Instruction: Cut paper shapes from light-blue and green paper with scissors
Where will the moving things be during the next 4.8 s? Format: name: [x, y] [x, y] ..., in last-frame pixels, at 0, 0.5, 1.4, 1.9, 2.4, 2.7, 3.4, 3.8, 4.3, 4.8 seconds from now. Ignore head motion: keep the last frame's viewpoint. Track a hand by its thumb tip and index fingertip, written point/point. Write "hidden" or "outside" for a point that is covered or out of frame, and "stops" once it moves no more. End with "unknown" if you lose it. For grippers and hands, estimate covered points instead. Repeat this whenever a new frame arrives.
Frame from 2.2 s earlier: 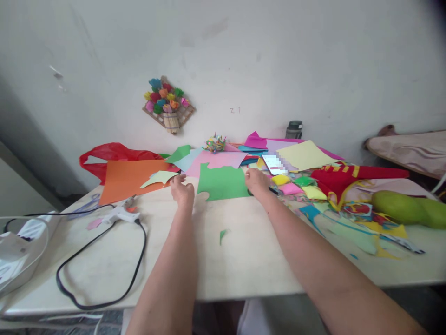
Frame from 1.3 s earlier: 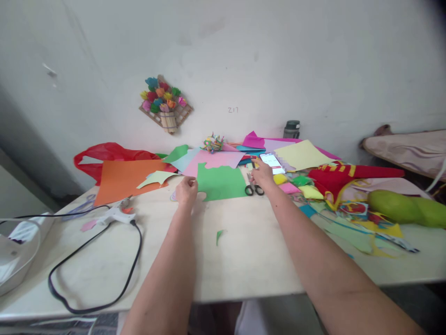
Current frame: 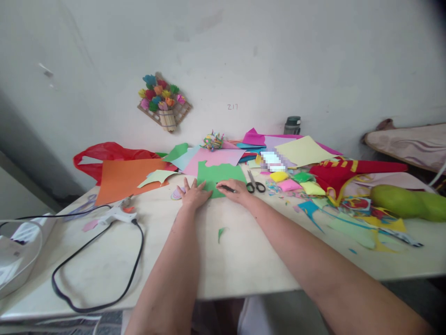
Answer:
black pencil: [227, 189] [226, 189] [225, 190] [225, 191] [228, 174] [226, 170] [226, 171] [221, 174] [216, 173] [214, 172]
right hand: [219, 189]/[216, 187] [219, 195]/[217, 188] [217, 196]/[215, 187] [218, 196]/[215, 190] [219, 175]/[218, 176] [217, 171]/[215, 178] [215, 178]/[215, 182] [210, 184]/[212, 185] stops

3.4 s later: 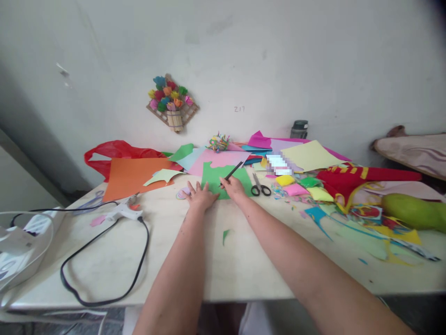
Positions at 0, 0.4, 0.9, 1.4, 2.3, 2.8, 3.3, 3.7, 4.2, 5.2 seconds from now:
black pencil: [231, 173] [226, 175] [221, 174] [220, 173] [220, 173] [222, 174] [224, 173] [226, 172] stops
right hand: [220, 179]/[220, 183] [215, 185]/[216, 186] [213, 184]/[215, 185] [212, 185]/[214, 186] [213, 184]/[215, 186] [214, 184]/[217, 185] [215, 182]/[218, 185] [215, 182]/[219, 185] stops

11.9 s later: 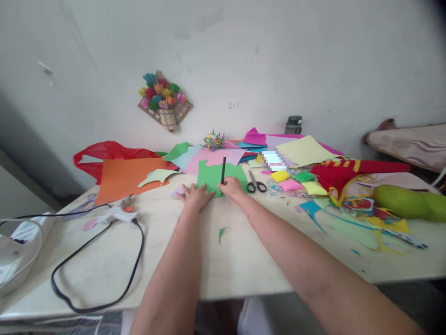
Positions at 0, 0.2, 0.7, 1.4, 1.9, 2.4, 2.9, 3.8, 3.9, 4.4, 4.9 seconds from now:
right hand: [219, 185]/[220, 187] [217, 186]/[219, 188] [214, 186]/[216, 188] [212, 187]/[216, 191] [209, 189]/[215, 193] [210, 191]/[214, 193] [209, 191]/[214, 193] [212, 190]/[216, 193] [212, 190]/[215, 193] [214, 190]/[217, 192] [212, 182]/[213, 186]

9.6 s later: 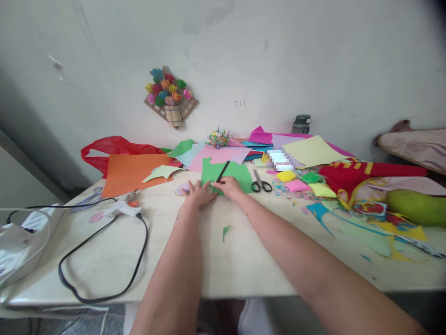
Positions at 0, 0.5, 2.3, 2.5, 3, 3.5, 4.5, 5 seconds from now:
black pencil: [222, 173] [224, 173] [239, 175] [237, 176] [235, 178] [248, 170] [242, 156] [265, 167]
small green paper circle: hidden hidden [209, 173] [214, 175] [216, 178] [192, 180] [191, 183] hidden
left hand: [218, 193]/[208, 181] [218, 193]/[208, 181] [208, 176]/[206, 179] [212, 176]/[210, 180] [214, 177]/[213, 182] [200, 179]/[201, 181] [188, 180]/[188, 182] [199, 177]/[200, 178]
right hand: [211, 184]/[214, 186] [213, 181]/[216, 184] [232, 169]/[229, 170] [227, 170]/[225, 173] [222, 175]/[222, 176] [240, 166]/[238, 169] [234, 167]/[237, 174] [264, 173]/[269, 173]

